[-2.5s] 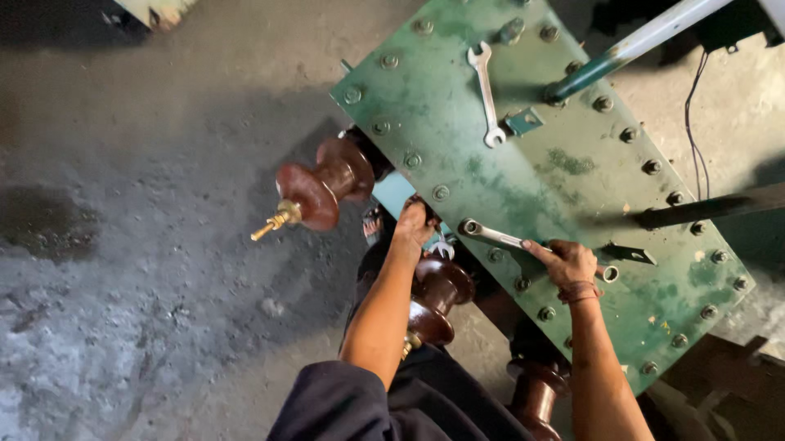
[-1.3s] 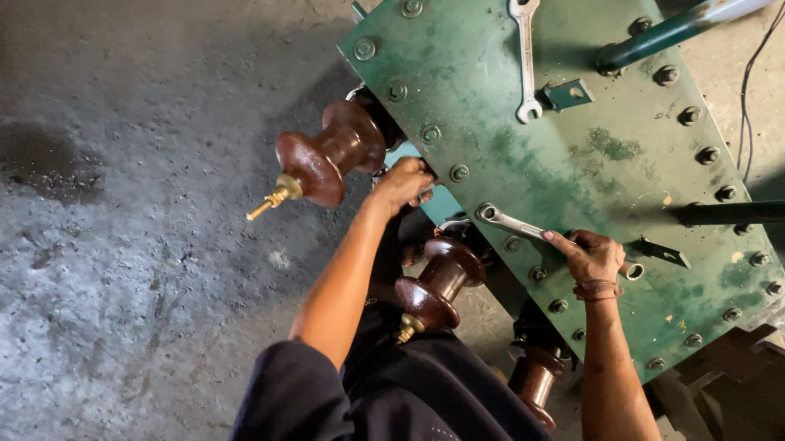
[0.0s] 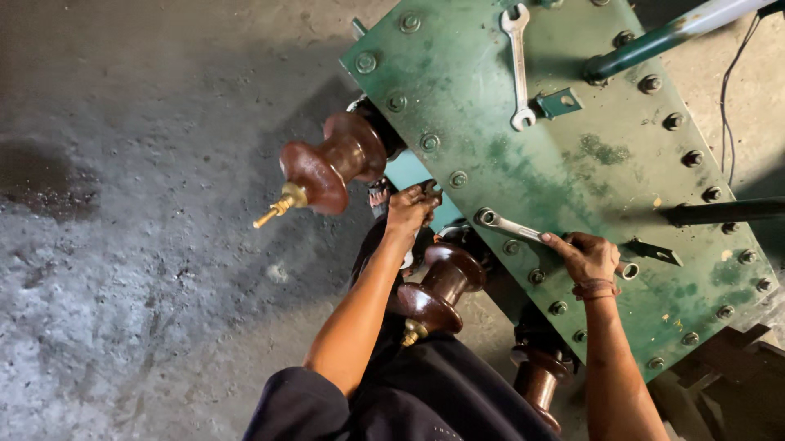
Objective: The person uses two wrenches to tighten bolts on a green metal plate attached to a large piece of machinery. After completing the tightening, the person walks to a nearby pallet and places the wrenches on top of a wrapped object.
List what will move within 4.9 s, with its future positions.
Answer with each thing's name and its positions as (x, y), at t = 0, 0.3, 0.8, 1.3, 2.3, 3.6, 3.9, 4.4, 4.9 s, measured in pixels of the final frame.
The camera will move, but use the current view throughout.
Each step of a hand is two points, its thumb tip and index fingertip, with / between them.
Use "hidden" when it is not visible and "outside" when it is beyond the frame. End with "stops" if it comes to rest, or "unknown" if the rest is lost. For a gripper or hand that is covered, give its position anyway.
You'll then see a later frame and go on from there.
long silver ring wrench: (558, 243) (558, 244) (564, 205) (576, 248) (568, 202) (586, 211) (546, 176) (526, 215) (543, 241)
silver open-end wrench: (415, 233) (410, 212) (433, 231) (441, 233) (427, 226) (415, 196) (426, 211) stops
left hand: (437, 197)/(437, 192) (438, 186)/(444, 188) (443, 190)/(450, 193) (462, 219)/(465, 217) (486, 212)/(457, 190) (432, 187)/(441, 175) (439, 192)/(442, 186) stops
right hand: (546, 237)/(564, 249) (548, 241)/(564, 248) (545, 202)/(575, 207) (558, 247)/(582, 255) (543, 220)/(581, 208) (560, 212)/(593, 217) (526, 181)/(565, 187) (518, 210)/(547, 236) (544, 242)/(542, 266)

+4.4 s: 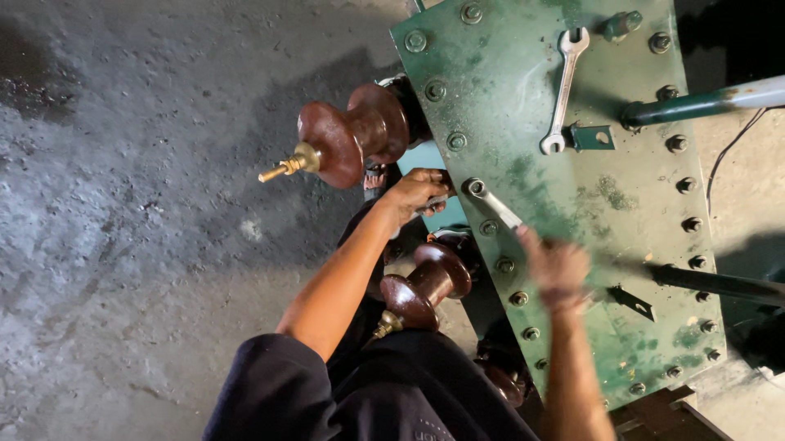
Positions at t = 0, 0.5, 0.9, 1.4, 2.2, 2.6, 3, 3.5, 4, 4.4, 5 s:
long silver ring wrench: (527, 238) (538, 267) (518, 268) (517, 260) (527, 251) (532, 245) (531, 250) (530, 246) (527, 244) (564, 212) (559, 204)
silver open-end wrench: (424, 206) (428, 206) (426, 202) (421, 197) (430, 199) (431, 229) (413, 216) (425, 222) (438, 223) (439, 225) (445, 231)
left hand: (447, 191)/(452, 187) (449, 193)/(448, 191) (448, 194)/(452, 190) (443, 185)/(446, 180) (450, 186)/(452, 182) (448, 195)/(455, 189) (428, 194)/(441, 186) (450, 190)/(455, 188) (457, 191)/(462, 188) (486, 184)/(467, 167) (485, 180)/(473, 165)
right hand: (522, 230)/(541, 263) (540, 269)/(529, 291) (520, 266)/(517, 291) (520, 262)/(518, 281) (526, 251)/(524, 271) (535, 240)/(533, 259) (535, 241)/(525, 261) (531, 242)/(523, 264) (531, 242)/(525, 264) (558, 207)/(559, 205) (534, 208)/(571, 219)

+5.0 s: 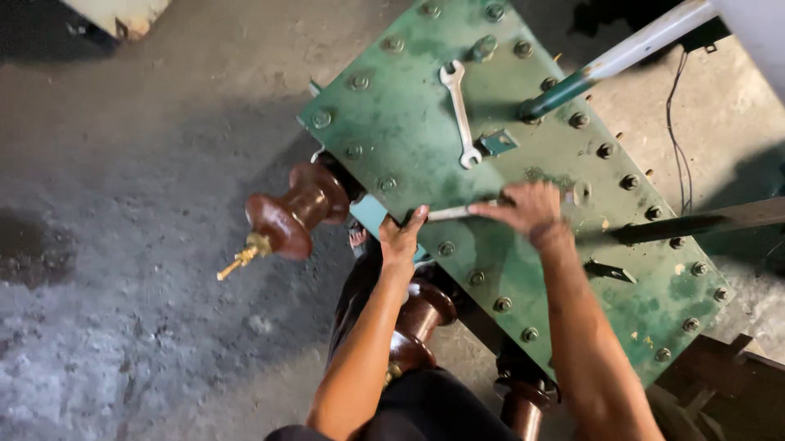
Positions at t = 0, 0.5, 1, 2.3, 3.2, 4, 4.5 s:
long silver ring wrench: (497, 206) (495, 219) (475, 272) (488, 261) (495, 210) (497, 178) (485, 261)
left hand: (424, 208)/(412, 199) (421, 211)/(411, 206) (423, 210)/(410, 198) (424, 194)/(421, 194) (409, 196)/(406, 194) (418, 196)/(416, 193) (417, 201)/(409, 201)
right hand: (476, 217)/(515, 215) (457, 238)/(492, 241) (459, 245)/(476, 267) (467, 254)/(498, 251) (469, 219)/(507, 222) (474, 198)/(511, 182) (471, 263)/(493, 273)

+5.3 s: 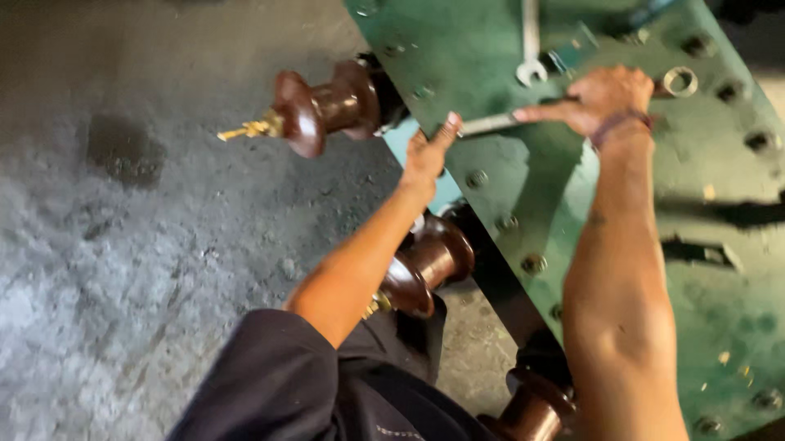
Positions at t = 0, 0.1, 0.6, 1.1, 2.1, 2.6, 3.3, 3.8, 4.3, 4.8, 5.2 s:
long silver ring wrench: (564, 105) (563, 111) (555, 170) (560, 148) (545, 162) (412, 253) (428, 242) (428, 245) (423, 249) (427, 248) (420, 239)
silver open-end wrench: (421, 202) (415, 207) (416, 209) (407, 210) (390, 213) (322, 230) (404, 185) (404, 185) (407, 191) (409, 197) (391, 177)
left hand: (455, 119)/(453, 122) (451, 119)/(450, 124) (458, 139)/(456, 145) (457, 131)/(451, 129) (427, 175)/(430, 168) (346, 189)/(353, 177) (422, 140)/(427, 139) (421, 147)/(424, 137) (434, 135)/(439, 135) (423, 150)/(426, 151) (416, 130)/(426, 127)
right hand: (523, 120)/(578, 105) (522, 127)/(586, 135) (528, 168)/(579, 185) (532, 161)/(587, 172) (521, 156)/(566, 173) (379, 265)/(413, 281) (417, 239)/(427, 265) (416, 240)/(426, 265) (417, 246)/(429, 265) (415, 242)/(425, 269) (423, 230)/(428, 253)

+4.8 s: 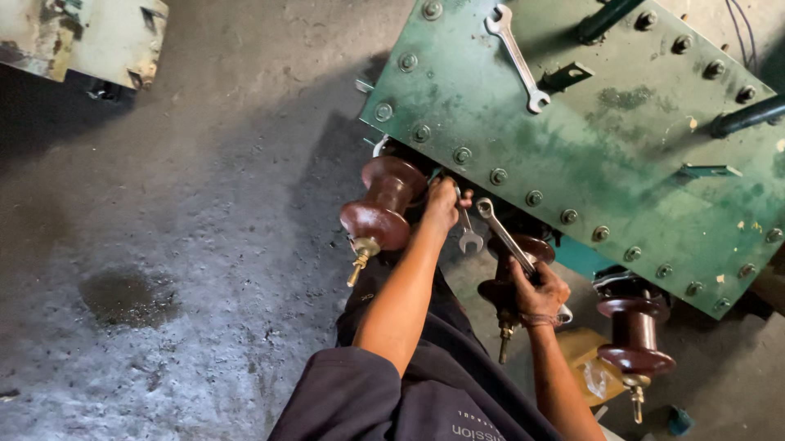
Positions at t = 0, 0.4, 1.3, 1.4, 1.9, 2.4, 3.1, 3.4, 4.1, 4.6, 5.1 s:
long silver ring wrench: (524, 260) (519, 258) (490, 221) (467, 227) (551, 157) (532, 184) (541, 151) (541, 126) (532, 199) (552, 116) (556, 162)
silver open-end wrench: (465, 218) (453, 217) (466, 208) (464, 208) (454, 209) (453, 215) (448, 217) (446, 216) (455, 217) stops
right hand: (514, 261)/(530, 274) (521, 253)/(528, 263) (493, 222)/(490, 234) (476, 231)/(465, 249) (528, 165)/(557, 165) (513, 185)/(528, 185) (508, 160)/(544, 157) (512, 149)/(556, 134) (517, 187)/(530, 204) (510, 144)/(550, 135) (511, 173)/(547, 176)

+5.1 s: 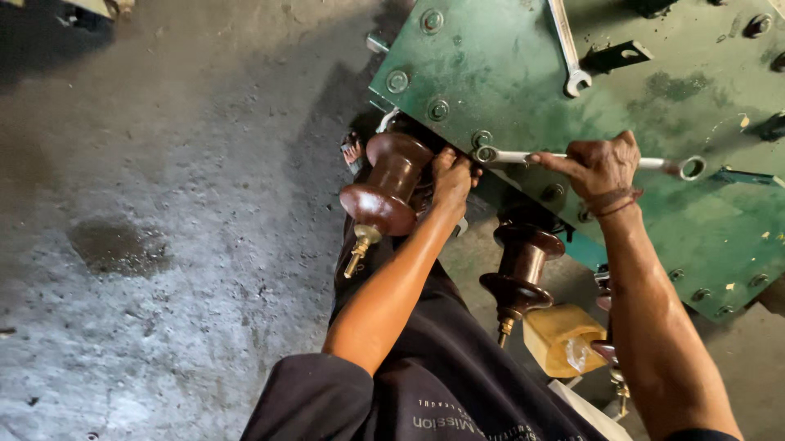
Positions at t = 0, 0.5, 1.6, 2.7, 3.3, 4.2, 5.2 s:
long silver ring wrench: (586, 160) (545, 198) (486, 216) (564, 189) (476, 106) (477, 106) hidden
left hand: (470, 155)/(474, 151) (472, 158)/(472, 152) (473, 158)/(472, 154) (467, 156)/(471, 159) (477, 173)/(480, 157) (471, 168)/(474, 161) (475, 158)/(477, 156)
right hand: (534, 168)/(572, 173) (513, 169)/(528, 184) (497, 199)/(490, 225) (553, 184)/(552, 208) (449, 94)/(471, 109) (451, 92)/(476, 113) (500, 117)/(515, 136)

